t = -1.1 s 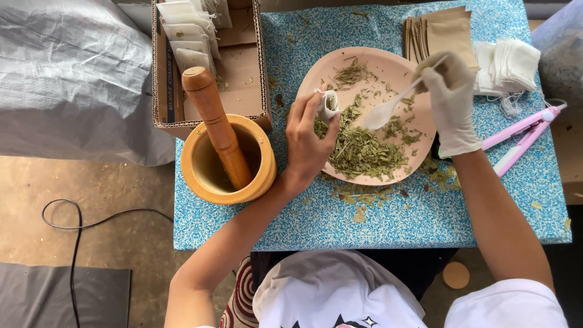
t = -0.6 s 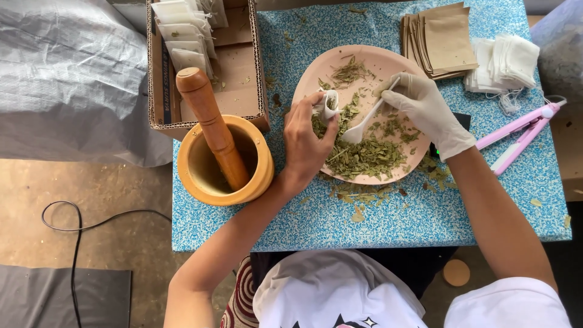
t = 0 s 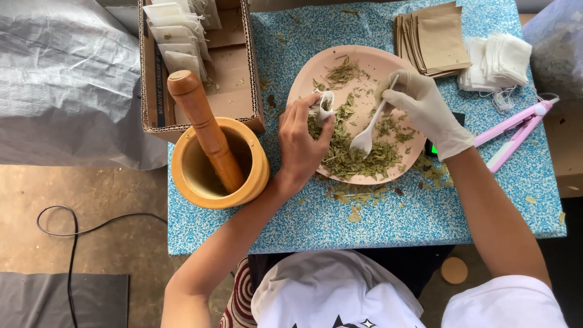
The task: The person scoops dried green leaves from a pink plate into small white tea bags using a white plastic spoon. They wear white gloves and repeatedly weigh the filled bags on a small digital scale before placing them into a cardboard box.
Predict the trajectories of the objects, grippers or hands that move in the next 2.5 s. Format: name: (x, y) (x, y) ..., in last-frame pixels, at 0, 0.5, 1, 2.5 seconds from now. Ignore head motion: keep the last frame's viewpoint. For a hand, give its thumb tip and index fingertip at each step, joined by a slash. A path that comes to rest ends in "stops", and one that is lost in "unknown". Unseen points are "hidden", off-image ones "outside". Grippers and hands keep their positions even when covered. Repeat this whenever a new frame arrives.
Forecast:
white plastic spoon: (373, 120) (420, 86) (372, 114) (374, 105)
right hand: (383, 94)/(379, 98) (442, 59)/(434, 58) (380, 89)/(374, 91) (390, 79)/(388, 82)

